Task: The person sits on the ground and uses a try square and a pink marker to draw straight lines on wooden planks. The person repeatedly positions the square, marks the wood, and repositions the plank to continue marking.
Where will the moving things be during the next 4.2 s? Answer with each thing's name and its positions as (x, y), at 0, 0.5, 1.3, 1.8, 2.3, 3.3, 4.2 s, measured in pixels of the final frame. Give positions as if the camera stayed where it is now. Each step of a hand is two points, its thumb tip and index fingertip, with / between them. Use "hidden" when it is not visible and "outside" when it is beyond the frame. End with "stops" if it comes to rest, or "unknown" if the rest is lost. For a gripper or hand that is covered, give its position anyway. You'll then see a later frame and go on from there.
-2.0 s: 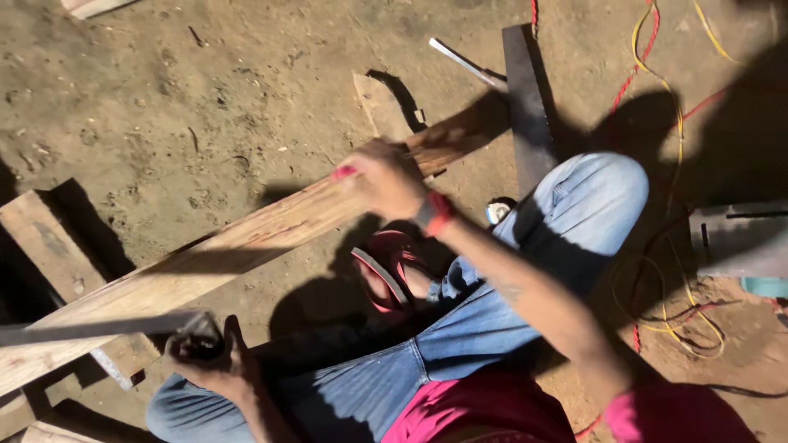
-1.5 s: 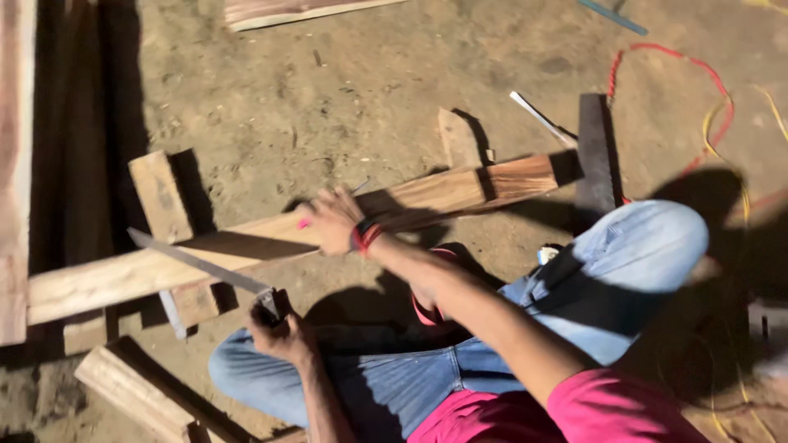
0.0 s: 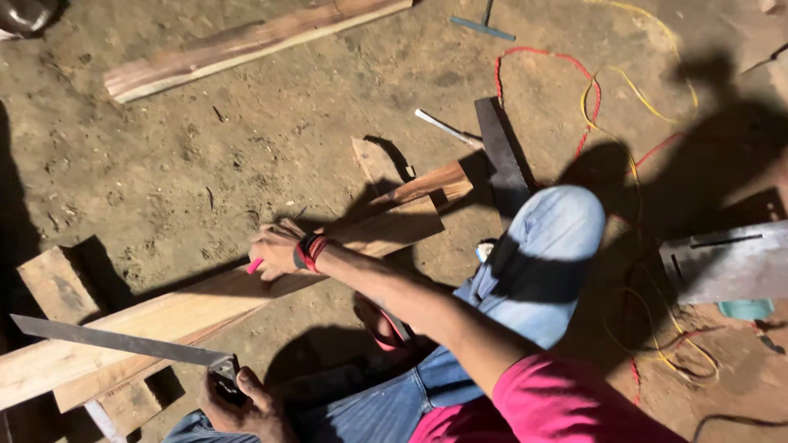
metal try square: (148, 347) (224, 278) (368, 201) (369, 200) (370, 199) (368, 196) (164, 337)
pink marker: (256, 263) (441, 203) (401, 212) (400, 214) (399, 215) (413, 230) (276, 239)
light wooden plank: (197, 308) (217, 299) (210, 292) (225, 283) (225, 283) (225, 283) (199, 302)
left hand: (236, 370)/(207, 372) (291, 334)/(259, 323) (375, 279)/(372, 254) (377, 281)/(375, 256) (377, 282)/(376, 255) (375, 277)/(376, 253) (288, 341)/(254, 345)
right hand: (262, 285)/(248, 269) (433, 219)/(445, 200) (394, 233)/(400, 227) (395, 237)/(399, 234) (392, 240)/(401, 233) (396, 228)/(392, 223) (294, 286)/(269, 245)

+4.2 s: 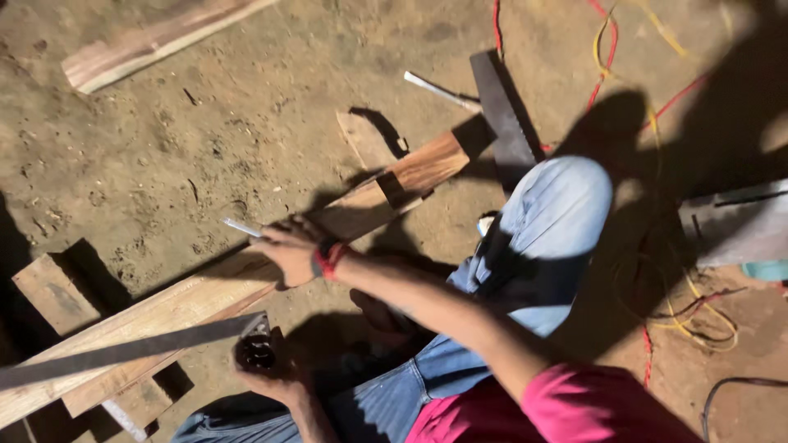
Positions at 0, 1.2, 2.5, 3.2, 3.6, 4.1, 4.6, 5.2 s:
metal try square: (148, 347) (250, 216) (318, 171) (316, 171) stops
pink marker: (252, 233) hidden (446, 167) (455, 170) (449, 166) (401, 201) (383, 231) (384, 230)
left hand: (281, 334)/(246, 342) (311, 298)/(291, 275) (345, 263)/(334, 236) (344, 262)/(332, 231) stops
right hand: (279, 279)/(246, 239) (357, 185)/(344, 170) (449, 152)/(416, 136) (460, 155)/(420, 138) (447, 158)/(414, 140) (385, 200)/(376, 186) (375, 229)/(363, 220) (372, 233)/(360, 222)

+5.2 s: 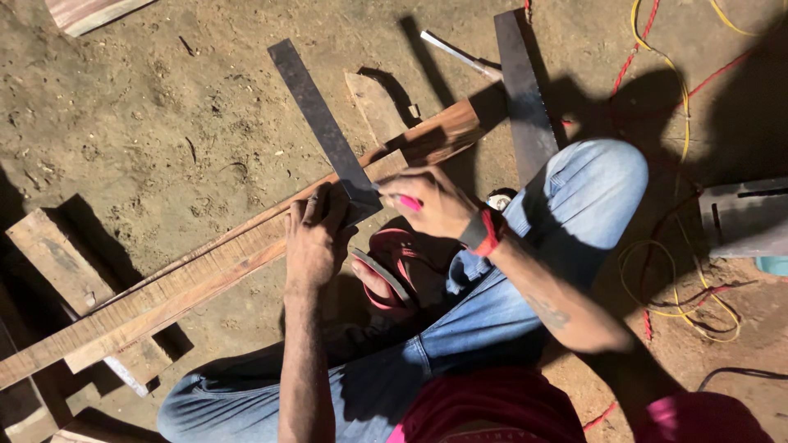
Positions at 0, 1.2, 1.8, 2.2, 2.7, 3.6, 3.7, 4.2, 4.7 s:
metal try square: (327, 133) (350, 130) (350, 127) (349, 123) (351, 124) (331, 286) (296, 246) (297, 190) (424, 83)
pink marker: (403, 199) (410, 160) (425, 151) (421, 188) (419, 178) (309, 274) (311, 271) (169, 259) (267, 208)
light wooden plank: (179, 281) (179, 281) (179, 281) (179, 281) (179, 281) (179, 281) (179, 281) (179, 281) (221, 232)
left hand: (354, 230)/(344, 194) (369, 225)/(365, 194) (375, 223)/(368, 189) (373, 222)/(367, 187) (375, 219)/(370, 187) (359, 315)/(320, 289) (328, 312)/(297, 294) (185, 260)/(187, 254) (241, 217)/(237, 204)
right hand: (390, 202)/(378, 190) (389, 172)/(388, 152) (405, 155)/(399, 141) (408, 184)/(397, 170) (401, 171)/(390, 158) (342, 315)/(320, 289) (337, 303)/(332, 294) (347, 256)/(346, 256) (420, 166)/(436, 129)

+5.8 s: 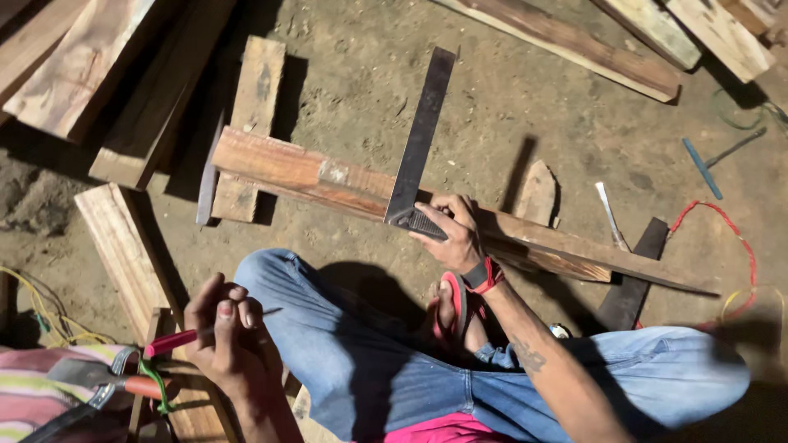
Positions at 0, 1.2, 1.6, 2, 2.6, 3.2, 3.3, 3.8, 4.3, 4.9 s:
metal try square: (419, 145) (413, 153) (412, 153) (413, 148) (415, 146) (393, 143) stops
pink marker: (191, 336) (237, 315) (327, 233) (374, 208) (360, 216) (298, 261) (300, 261) (304, 261) (298, 234) (279, 228)
left hand: (227, 304)/(214, 281) (272, 288)/(268, 270) (356, 215)/(357, 210) (387, 203)/(388, 189) (382, 209)/(382, 203) (312, 238)/(308, 227) (315, 238)/(311, 228) (319, 239)/(314, 227) (315, 210)/(315, 199) (297, 194)/(295, 183)
right hand: (415, 235)/(420, 205) (415, 236)/(415, 205) (418, 234)/(417, 209) (412, 236)/(421, 216) (413, 237)/(417, 211) (394, 226)/(395, 195) stops

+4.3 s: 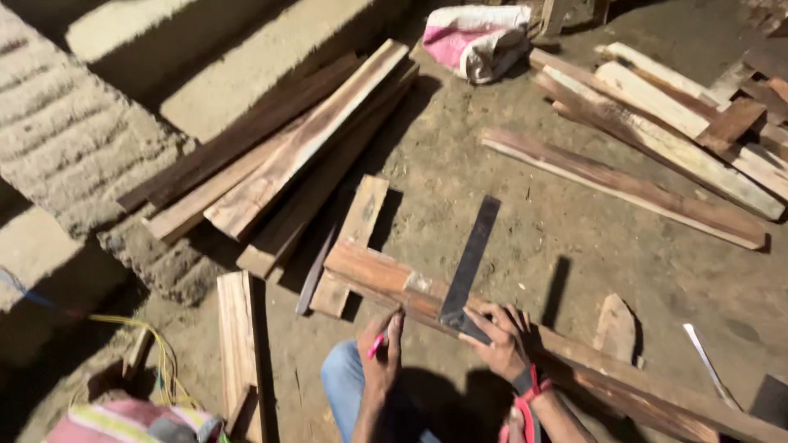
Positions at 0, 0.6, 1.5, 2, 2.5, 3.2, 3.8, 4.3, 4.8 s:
metal try square: (469, 267) (471, 268) (472, 265) (473, 264) (471, 270) (513, 335) (350, 335) (381, 302) (351, 320)
pink marker: (379, 341) (366, 333) (419, 313) (417, 299) (400, 335) (483, 437) (349, 440) (419, 367) (422, 364)
light wooden plank: (585, 359) (585, 359) (585, 359) (585, 359) (585, 359) (585, 359) (589, 338) (604, 329) (618, 334)
left hand: (397, 321)/(398, 310) (386, 305)/(385, 295) (439, 301)/(439, 293) (437, 295)/(439, 289) (424, 326)/(427, 317) (514, 414)/(516, 408) (369, 397)/(366, 390) (417, 327)/(406, 320) (435, 335)/(406, 317)
right hand: (465, 340)/(465, 311) (467, 344)/(468, 315) (472, 347)/(473, 322) (467, 345)/(475, 325) (472, 346)/(467, 318) (524, 437)/(526, 397) (578, 371)/(591, 312) (407, 338)/(405, 324) (594, 371)/(586, 321)

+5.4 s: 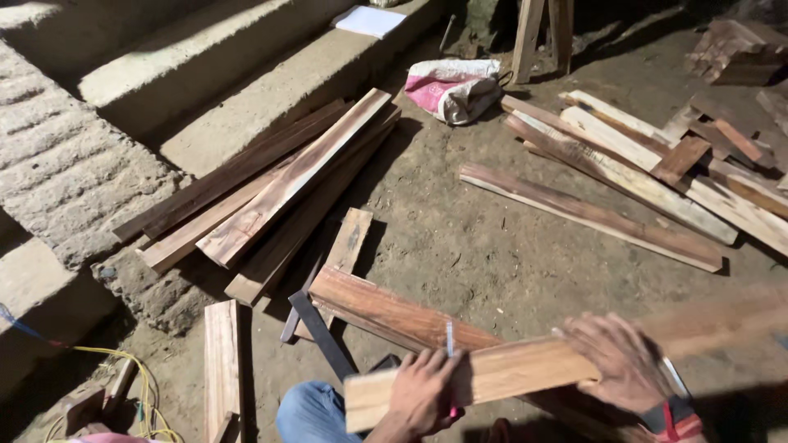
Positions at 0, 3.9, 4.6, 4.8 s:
metal try square: (325, 342) (325, 342) (325, 342) (332, 313)
light wooden plank: (579, 357) hidden (277, 165) (277, 165)
right hand: (580, 379)/(569, 325) (523, 366)/(509, 371) (453, 348)/(462, 343) (414, 372)/(418, 362)

